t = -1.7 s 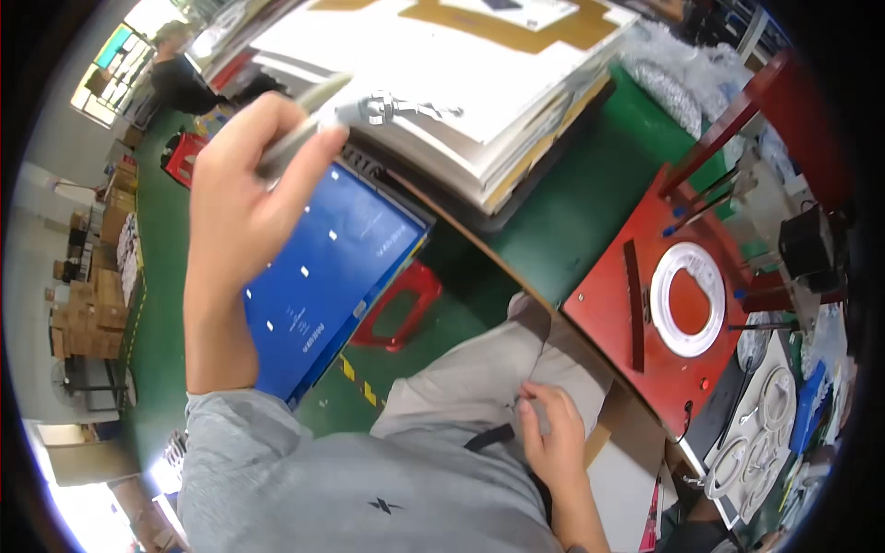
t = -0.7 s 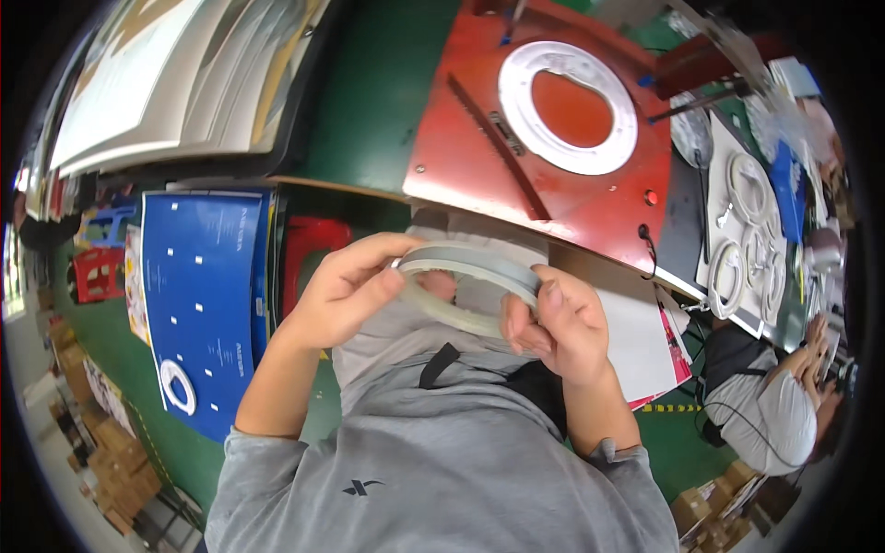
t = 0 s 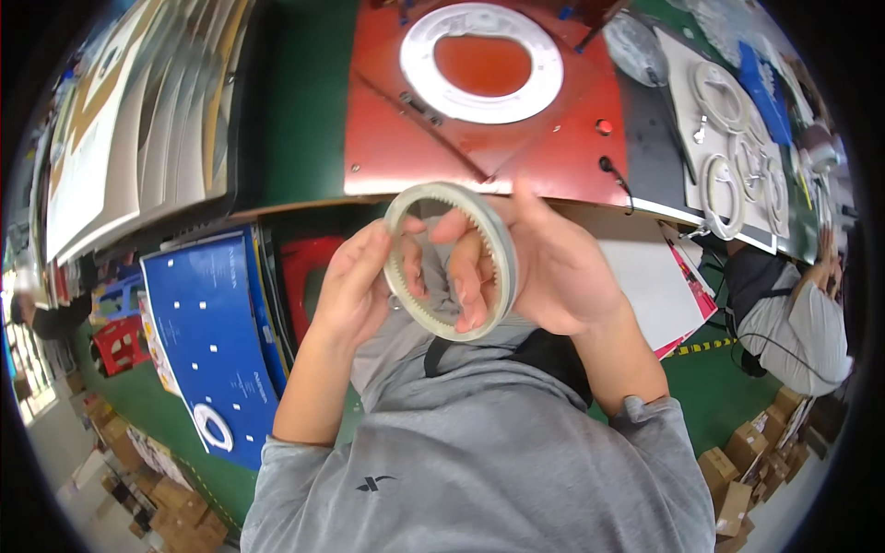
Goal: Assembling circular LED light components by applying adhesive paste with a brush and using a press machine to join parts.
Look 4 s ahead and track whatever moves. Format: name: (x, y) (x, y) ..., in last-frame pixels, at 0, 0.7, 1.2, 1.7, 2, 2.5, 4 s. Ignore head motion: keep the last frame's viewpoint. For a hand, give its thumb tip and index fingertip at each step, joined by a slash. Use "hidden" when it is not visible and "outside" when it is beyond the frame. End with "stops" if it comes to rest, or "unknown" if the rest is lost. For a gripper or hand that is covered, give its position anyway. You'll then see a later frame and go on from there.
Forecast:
translucent toothed ring with grey strap and clasp: (449, 261) (483, 242) (494, 234) (468, 213) (457, 216) (481, 228) (486, 315)
black paste brush: (680, 135) (680, 135) (680, 135) (673, 118) (660, 74) (680, 115) (590, 348)
left hand: (375, 225)/(418, 221) (386, 250)/(403, 214) (419, 253)/(419, 207) (394, 228)/(396, 187) (380, 220)/(384, 182) (349, 199)/(370, 152) (431, 335)/(451, 340)
right hand: (526, 177)/(440, 235) (547, 190)/(544, 265) (638, 153)/(615, 155) (677, 136)/(686, 138) (674, 97)/(675, 98) (704, 151)/(687, 140) (667, 339)/(652, 313)

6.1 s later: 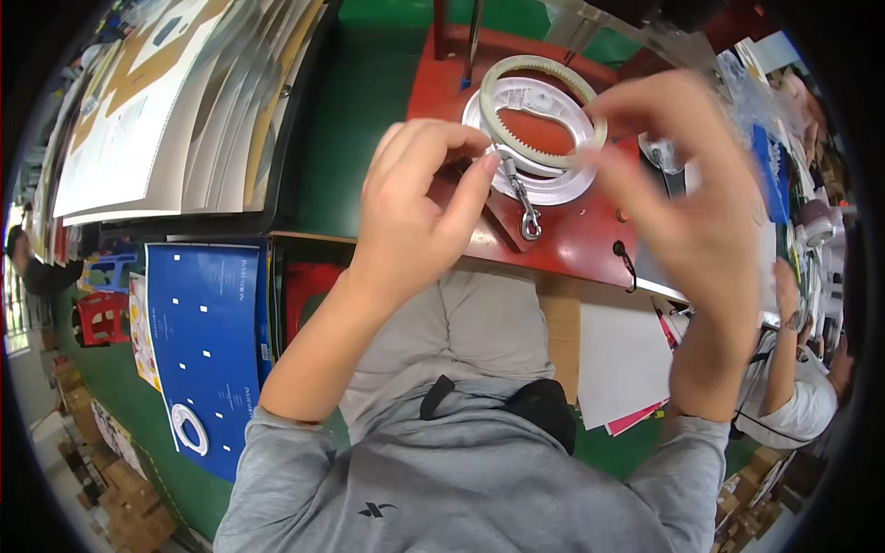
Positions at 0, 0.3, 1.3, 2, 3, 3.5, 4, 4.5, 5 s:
translucent toothed ring with grey strap and clasp: (542, 112) (571, 116) (539, 105) (554, 117) (545, 116) (543, 119) (547, 121) (555, 125) (547, 141)
press head with clear plate and black motor: hidden (669, 11) (601, 42) (601, 42) (601, 42) (601, 42) (601, 42) (601, 42) hidden
left hand: (492, 160)/(484, 146) (558, 185)/(549, 139) (536, 141)/(528, 104) (419, 167)/(408, 141) (541, 177)/(544, 168) (491, 181)/(498, 169) (494, 188)/(498, 181) (487, 216)/(507, 181) (477, 191)/(487, 163)

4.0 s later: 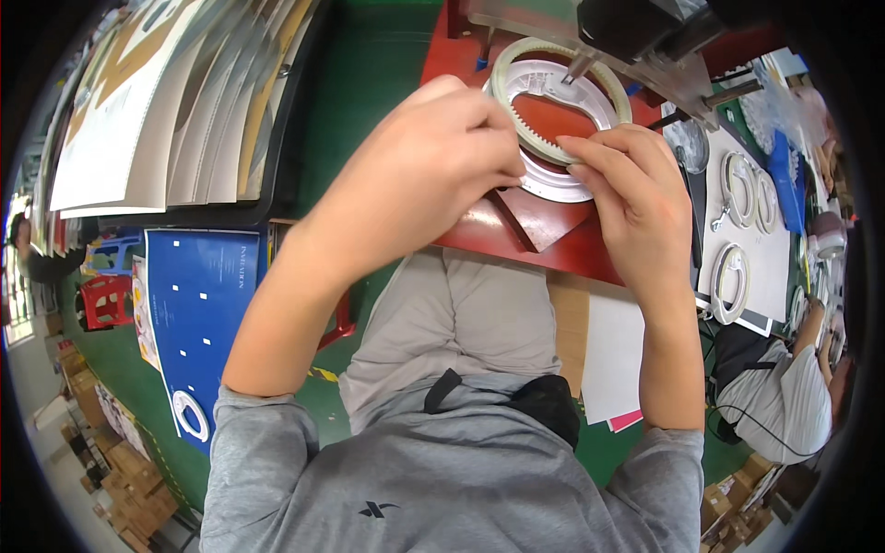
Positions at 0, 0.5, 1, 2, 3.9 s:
translucent toothed ring with grey strap and clasp: (560, 102) (569, 107) (560, 125) (554, 133) (533, 208)
white circular housing: (550, 130) (550, 130) (550, 130) (547, 134) (530, 223)
press head with clear plate and black motor: (625, 25) (625, 25) hidden hidden outside
left hand: (501, 175)/(506, 168) (493, 206)/(516, 169) (483, 179)/(494, 148) (498, 96)/(513, 81) (452, 257)/(476, 217)
right hand: (584, 172)/(576, 146) (583, 179)/(577, 154) (558, 184)/(555, 162) (577, 125)/(595, 82) unknown

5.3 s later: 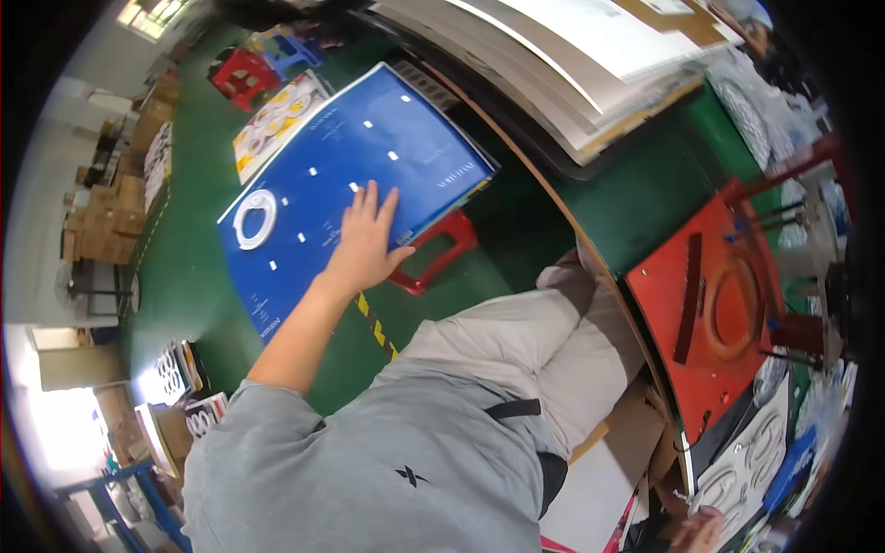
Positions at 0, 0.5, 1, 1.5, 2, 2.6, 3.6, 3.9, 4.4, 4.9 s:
white circular housing: (254, 218) (265, 212) (589, 278) (742, 314) stops
translucent toothed ring with grey strap and clasp: hidden hidden hidden outside outside outside hidden outside (635, 422) (594, 421)
white and gold printed cardboard sheet: (608, 28) (608, 28) (608, 28) (608, 28) (608, 28) (608, 28) (737, 92) (680, 374) (550, 551) (589, 492)
left hand: (407, 249)/(392, 191) (281, 224)/(275, 202) (592, 269)/(617, 225) (725, 373)/(746, 356) (744, 64)/(752, 39) outside unknown
right hand: (697, 519)/(700, 507) (581, 379)/(575, 371) (568, 401)/(563, 391) (578, 450)/(575, 437) (591, 428)/(581, 418) (566, 364)/(568, 340) (787, 362)/(809, 314) outside outside (533, 539)/(531, 546)

